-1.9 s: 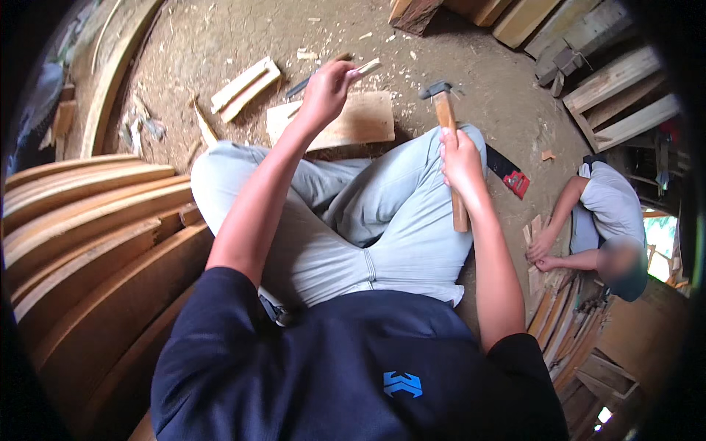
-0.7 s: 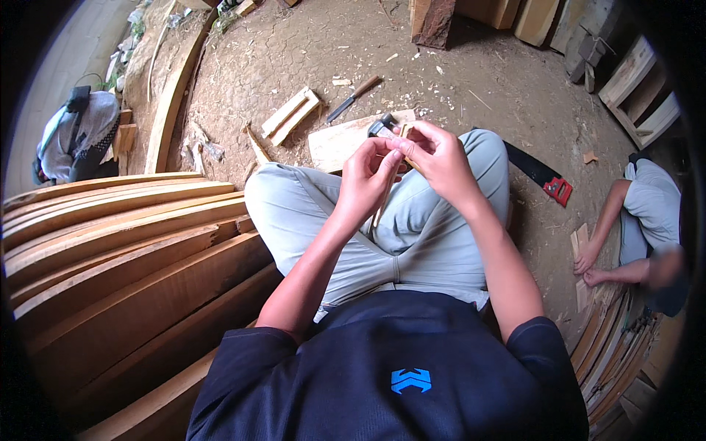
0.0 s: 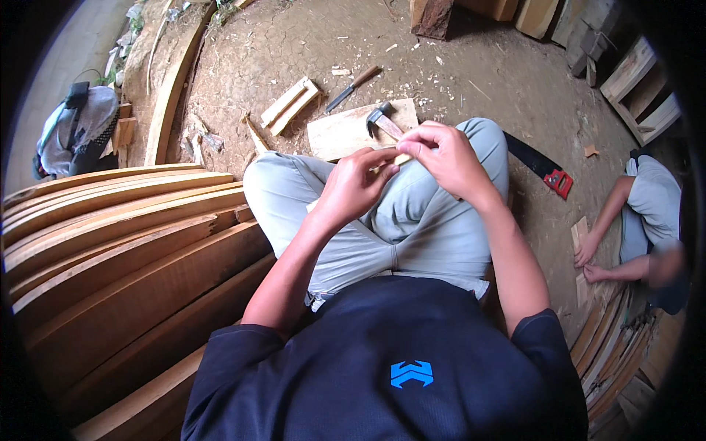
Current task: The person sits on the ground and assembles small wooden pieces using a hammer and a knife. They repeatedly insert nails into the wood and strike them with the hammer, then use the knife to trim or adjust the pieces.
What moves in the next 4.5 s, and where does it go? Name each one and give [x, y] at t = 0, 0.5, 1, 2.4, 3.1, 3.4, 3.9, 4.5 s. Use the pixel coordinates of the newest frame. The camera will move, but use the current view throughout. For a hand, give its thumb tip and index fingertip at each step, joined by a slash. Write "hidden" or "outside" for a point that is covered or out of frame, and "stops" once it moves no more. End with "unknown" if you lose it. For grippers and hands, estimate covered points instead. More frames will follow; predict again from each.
pale flat wooden strip: [373, 174] [391, 166] [385, 167] [380, 158] [373, 179] [377, 185] [385, 197] [373, 175]
thin darker wooden strip: [381, 170] [400, 159] [393, 160] [386, 155] [395, 163] [390, 160] [393, 174] [389, 155]
left hand: [397, 168]/[397, 154] [395, 171]/[387, 177] [384, 173]/[375, 182] [383, 167]/[369, 169] [377, 189]/[363, 194] [370, 171]/[367, 192] [377, 190]/[366, 220] [361, 172]/[363, 202]
right hand: [405, 147]/[405, 145] [409, 134]/[402, 133] [405, 137]/[400, 135] [389, 144]/[392, 141] [424, 124]/[418, 131] [427, 120]/[422, 128] [421, 126]/[416, 133] [428, 115]/[428, 117]

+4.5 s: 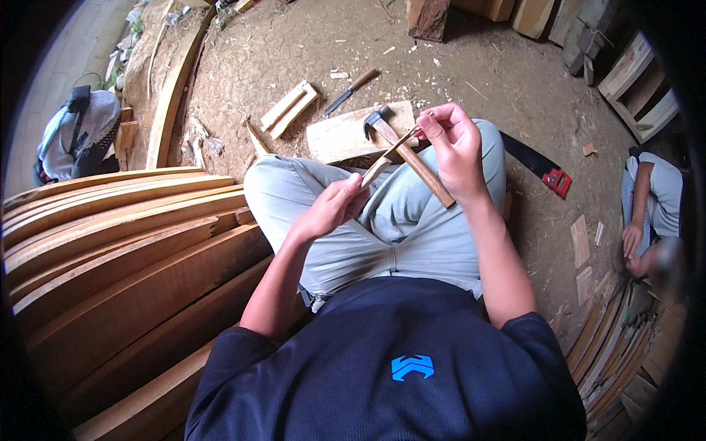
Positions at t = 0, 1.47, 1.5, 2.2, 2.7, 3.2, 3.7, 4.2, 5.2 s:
pale flat wooden strip: [370, 176] [361, 168] [361, 168] [382, 163] [382, 162] [361, 181] [329, 162] [343, 123] [374, 167]
thin darker wooden strip: [385, 157] [358, 117] [360, 117] [392, 119] [390, 123] [345, 125] [290, 142] [259, 132] [366, 149]
left hand: [358, 173]/[361, 203] [354, 151]/[381, 169] [354, 153]/[382, 172] [384, 164]/[395, 176] [384, 167]/[392, 180] [358, 152]/[374, 160] [304, 138]/[314, 137] [282, 146]/[297, 145] [362, 167]/[363, 154]
right hand: [422, 117]/[422, 119] [412, 137]/[409, 138] [409, 137]/[406, 138] [413, 130]/[399, 124] [407, 137]/[399, 134] [393, 149]/[389, 141] [381, 195]/[379, 202] [395, 159]/[394, 164] [401, 176]/[390, 170]

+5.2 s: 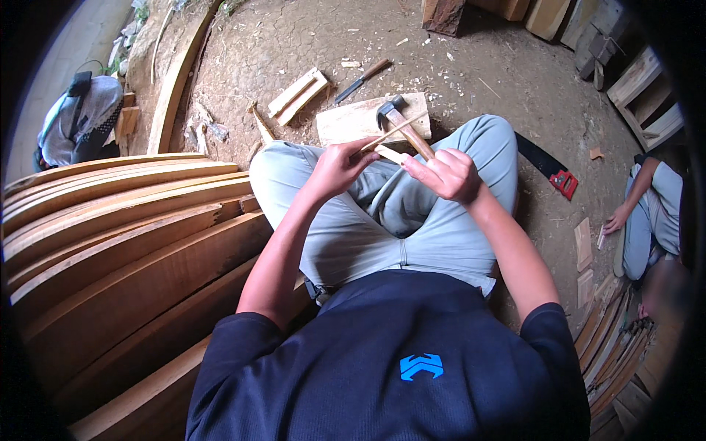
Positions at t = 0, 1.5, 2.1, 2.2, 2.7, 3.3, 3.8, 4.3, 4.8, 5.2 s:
pale flat wooden strip: [395, 157] [327, 125] stops
thin darker wooden strip: [381, 139] [386, 86] [387, 106] [375, 101] [350, 106] [352, 146] [377, 163] [353, 127] [374, 113] [381, 146]
left hand: [375, 157]/[377, 144] [384, 107]/[390, 108] [383, 120]/[382, 117] [378, 114]/[373, 111] [372, 111]/[366, 105] [382, 129]/[375, 130] [390, 139]/[386, 140] [362, 120]/[365, 120] [377, 109]/[383, 115] [397, 136]/[388, 139]
right hand: [416, 167]/[407, 161] [453, 150]/[465, 158] [405, 106]/[423, 102] [391, 120]/[411, 112] [401, 118]/[425, 112] [404, 121]/[424, 124] [404, 121]/[426, 128] [404, 127]/[426, 129] [404, 141]/[429, 131] [417, 124]/[428, 125]

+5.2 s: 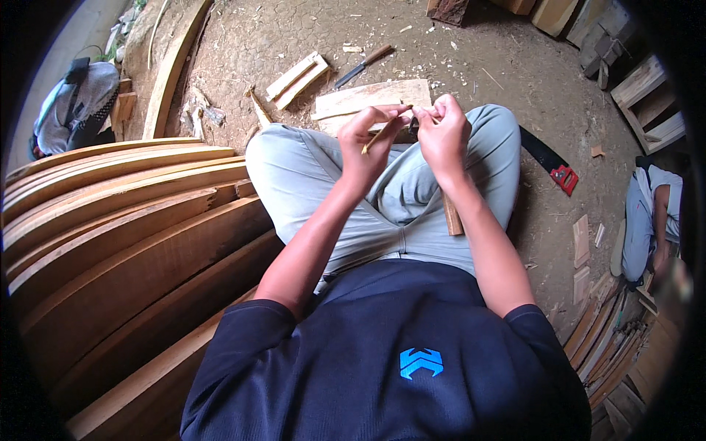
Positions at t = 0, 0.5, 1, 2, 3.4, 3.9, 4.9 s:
pale flat wooden strip: [351, 111] [351, 111] [351, 111] [351, 111] [351, 111] [351, 111] [346, 97]
thin darker wooden strip: [385, 130] [357, 92] [357, 83] [346, 103] [312, 64] [240, 72] hidden
left hand: [402, 120]/[393, 122] [373, 90]/[365, 94] [381, 97]/[365, 86] [384, 122]/[370, 108] [343, 62]/[328, 55] [246, 87]/[243, 78] [393, 117]/[391, 101]
right hand: [422, 110]/[433, 111] [409, 120]/[427, 117] [403, 128]/[410, 127] [402, 141]/[415, 144] [377, 64]/[391, 64] [454, 63]/[482, 73] [414, 100]/[429, 93]

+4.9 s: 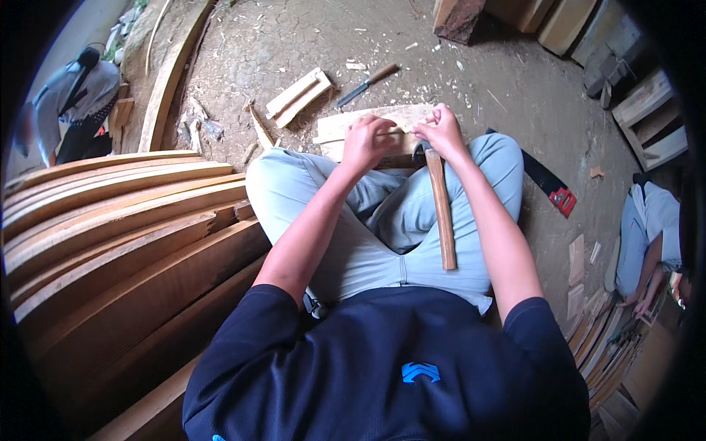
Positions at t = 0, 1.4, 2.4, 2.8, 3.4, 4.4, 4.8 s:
left hand: [395, 141]/[393, 126] [397, 130]/[394, 119] [408, 131]/[404, 113] [408, 132]/[403, 114] [408, 132]/[404, 112] [402, 128]/[399, 111] [403, 123]/[403, 114]
right hand: [416, 123]/[431, 117] [406, 123]/[419, 119] [438, 99]/[436, 112] [426, 108]/[419, 109] [412, 118]/[411, 113] [409, 122]/[408, 115] [408, 123]/[417, 109]

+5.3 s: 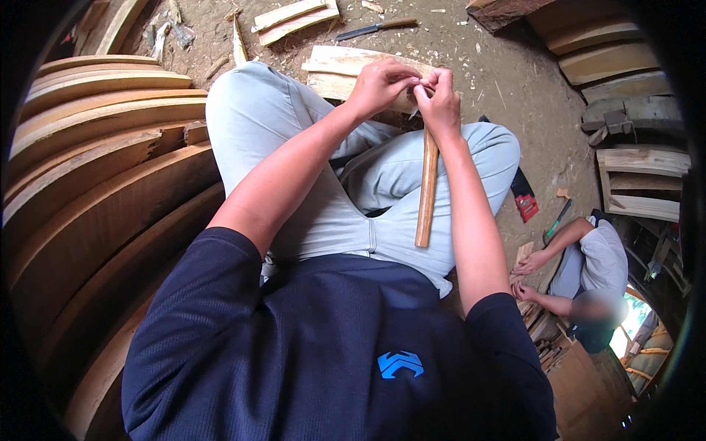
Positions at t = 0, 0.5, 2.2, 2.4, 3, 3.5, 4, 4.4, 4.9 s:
left hand: [412, 81]/[415, 74] [401, 80]/[407, 62] [408, 95]/[407, 68] [409, 96]/[408, 68] [409, 94]/[410, 66] [412, 80]/[413, 74] [410, 81]/[411, 75] stops
right hand: [416, 82]/[432, 75] [416, 79]/[434, 75] [420, 77]/[438, 74] [417, 77]/[433, 75] [412, 81]/[427, 77] [414, 83]/[428, 76] [416, 83]/[430, 74] [421, 142]/[444, 130] [422, 160]/[445, 143]

